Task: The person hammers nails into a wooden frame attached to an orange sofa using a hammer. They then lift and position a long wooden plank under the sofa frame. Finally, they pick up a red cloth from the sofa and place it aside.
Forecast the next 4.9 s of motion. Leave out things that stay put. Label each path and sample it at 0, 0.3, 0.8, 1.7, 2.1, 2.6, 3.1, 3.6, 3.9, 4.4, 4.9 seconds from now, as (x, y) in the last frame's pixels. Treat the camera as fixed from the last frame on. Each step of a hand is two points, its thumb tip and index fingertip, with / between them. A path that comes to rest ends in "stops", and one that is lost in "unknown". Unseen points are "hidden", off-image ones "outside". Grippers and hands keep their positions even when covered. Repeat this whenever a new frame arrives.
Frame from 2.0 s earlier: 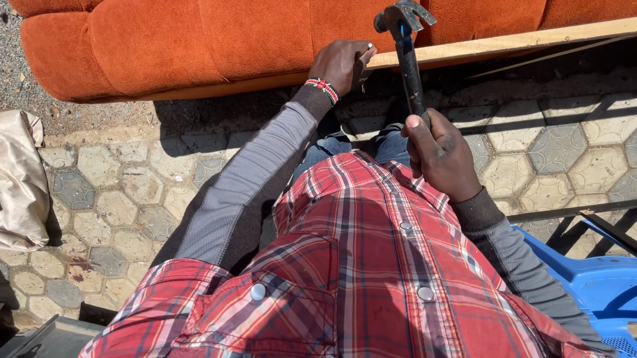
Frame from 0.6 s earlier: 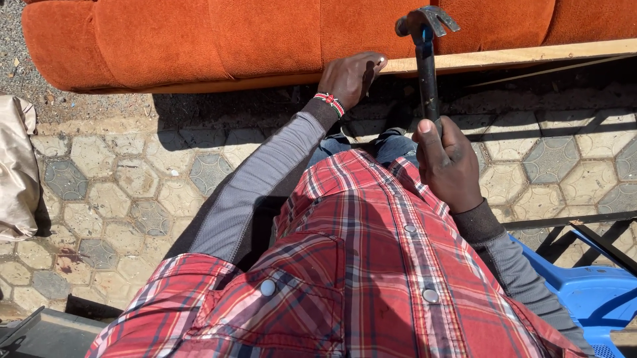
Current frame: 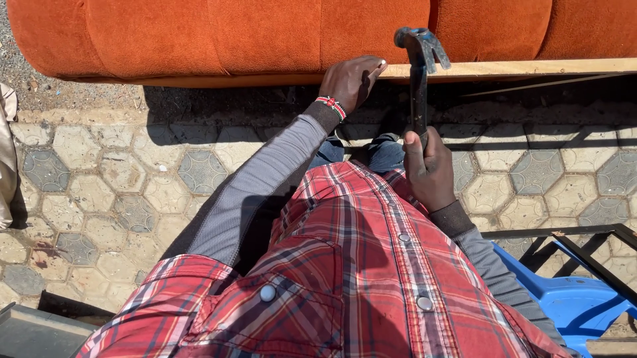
claw hammer with black handle: (418, 87) (461, 69) (454, 87) (418, 24) (425, 17) (422, 9) (431, 8) (428, 7) (428, 9) (512, 73) (537, 144)
left hand: (385, 67)/(386, 64) (384, 71)/(382, 64) (376, 103)/(376, 66) (361, 73)/(357, 71) (359, 73)/(357, 66) (366, 74)/(360, 69) (365, 74)/(359, 74) (371, 67)/(362, 73) (387, 77)/(391, 46) (384, 78)/(390, 55) (383, 81)/(389, 61)
right hand: (411, 135)/(409, 148) (435, 139)/(428, 154) (445, 137)/(439, 161) (421, 72)/(429, 69) (420, 68)/(435, 67) (418, 69)/(414, 53) (420, 71)/(420, 56) (417, 72)/(414, 50) (417, 72)/(413, 51) (458, 112)/(468, 128) (545, 152)/(528, 152)

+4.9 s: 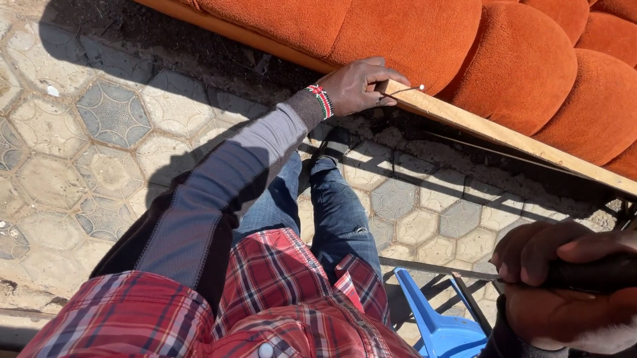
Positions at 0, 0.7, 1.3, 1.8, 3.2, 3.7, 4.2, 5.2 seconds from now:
claw hammer with black handle: (607, 273) (441, 148) (496, 147) (433, 140) (479, 62) (478, 62) (493, 134) (607, 202)
left hand: (395, 104)/(408, 86) (393, 107)/(406, 86) (393, 102)/(408, 86) (390, 103)/(403, 85) (378, 96)/(382, 93) (390, 106)/(407, 86) (382, 99)/(406, 89) (372, 98)/(403, 85)
right hand: outside/(570, 263) (436, 192)/(412, 221) (477, 190)/(446, 224) (430, 184)/(409, 211) (433, 114)/(444, 102) (432, 115)/(442, 105) (472, 189)/(444, 218) (599, 225)/(535, 228)

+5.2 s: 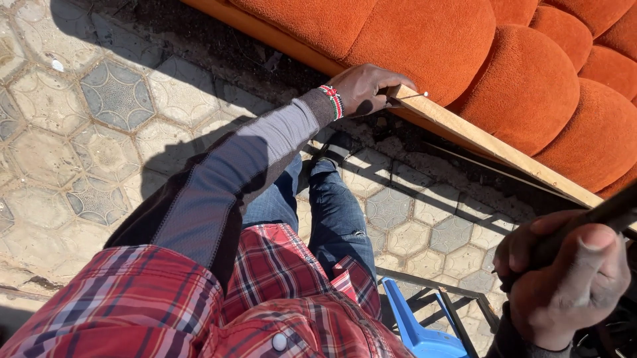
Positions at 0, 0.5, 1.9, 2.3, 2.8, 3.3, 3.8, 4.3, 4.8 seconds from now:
claw hammer with black handle: (612, 214) (581, 234) (461, 153) (603, 301) (581, 250) (586, 204) (584, 201) (533, 150) (495, 90)
left hand: (383, 100)/(415, 90) (386, 114)/(409, 95) (398, 118)/(421, 105) (401, 119)/(417, 102) (400, 117)/(418, 100) (403, 120)/(418, 103) (401, 116)/(418, 100) (400, 115)/(418, 99) (397, 106)/(387, 96)
right hand: (605, 234)/(538, 237) (531, 259)/(475, 254) (432, 195)/(418, 223) (635, 350)/(606, 273) (595, 264)/(538, 249) (567, 224)/(508, 230) (566, 218)/(510, 225) (494, 192)/(467, 223) (452, 135)/(465, 158)

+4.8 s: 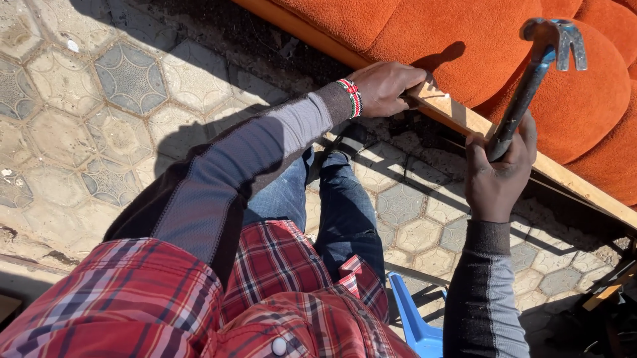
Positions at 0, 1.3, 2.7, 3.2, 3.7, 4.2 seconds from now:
claw hammer with black handle: (525, 92) (510, 81) (556, 113) (491, 157) (502, 150) (513, 161)
left hand: (416, 103)/(405, 92) (410, 94)/(406, 93) (416, 101)/(435, 95) (424, 105)/(450, 83) (433, 94)/(443, 95) (430, 104)/(447, 95)
right hand: (473, 137)/(485, 163) (462, 126)/(479, 143) (482, 151)/(507, 130) (453, 205)/(438, 216) (486, 197)/(450, 214) (481, 203)/(446, 228)

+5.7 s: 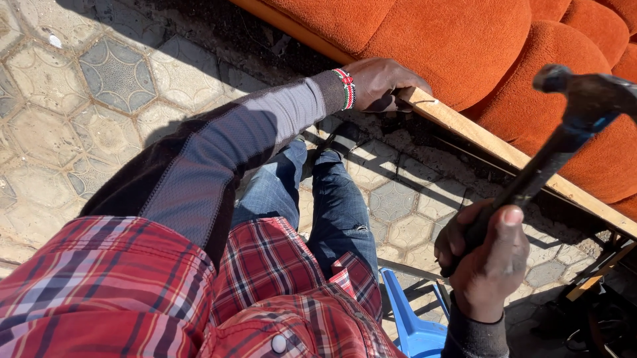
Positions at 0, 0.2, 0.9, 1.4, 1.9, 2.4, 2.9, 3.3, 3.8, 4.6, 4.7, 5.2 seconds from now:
claw hammer with black handle: (549, 159) (556, 190) (585, 322) (596, 324) (594, 301) (585, 272) (587, 254) (580, 190) (596, 314) (587, 237) (588, 250) (593, 322)
left hand: (402, 105)/(432, 97) (415, 109)/(434, 96) (409, 112)/(431, 99) (406, 107)/(427, 100) (408, 110)/(428, 102) (408, 107)/(429, 96) (404, 102)/(428, 94) (400, 104)/(430, 93) (396, 103)/(423, 91) (396, 96)/(427, 86) (405, 99)/(432, 84) (414, 103)/(436, 90)
right hand: (518, 211)/(463, 224) (554, 289)/(513, 267) (571, 350)/(520, 275) (576, 354)/(582, 303) (630, 321)/(576, 280) (617, 297)/(545, 260) (623, 280)/(539, 244) (555, 225)/(494, 224) (611, 354)/(564, 290) (616, 251)/(538, 238) (632, 355)/(583, 312) outside/(536, 283)

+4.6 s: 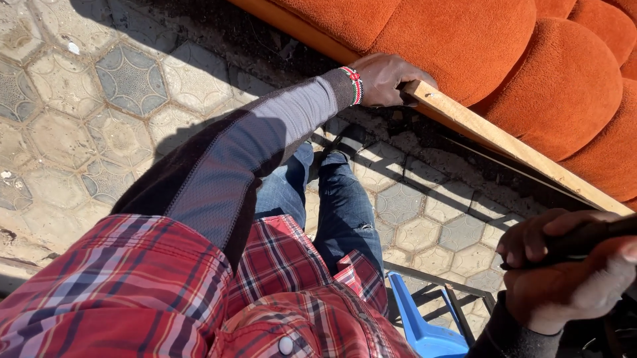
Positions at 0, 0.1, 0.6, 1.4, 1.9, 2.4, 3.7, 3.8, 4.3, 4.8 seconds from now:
claw hammer with black handle: (602, 237) (603, 250) (610, 324) (602, 245) (461, 115) (456, 74) (511, 111) (514, 110) (520, 122) (507, 129)
steel nail: hidden hidden hidden hidden hidden (409, 106) (439, 39) (442, 39) (459, 44) (454, 35)
left hand: (405, 98)/(437, 87) (414, 100)/(442, 85) (424, 104)/(446, 91) (419, 96)/(442, 80) (402, 81)/(449, 51) (402, 100)/(417, 78) (441, 47)/(450, 41) (443, 48)/(452, 38) (457, 51)/(466, 44) (452, 43)/(461, 41)
right hand: (633, 249)/(551, 238) outside/(600, 315) outside/(549, 284) (629, 273)/(552, 228) (449, 153)/(428, 183) (408, 117)/(406, 117) (459, 158)/(446, 160) (465, 163)/(448, 164) (476, 177)/(453, 179) (468, 181)/(447, 185)

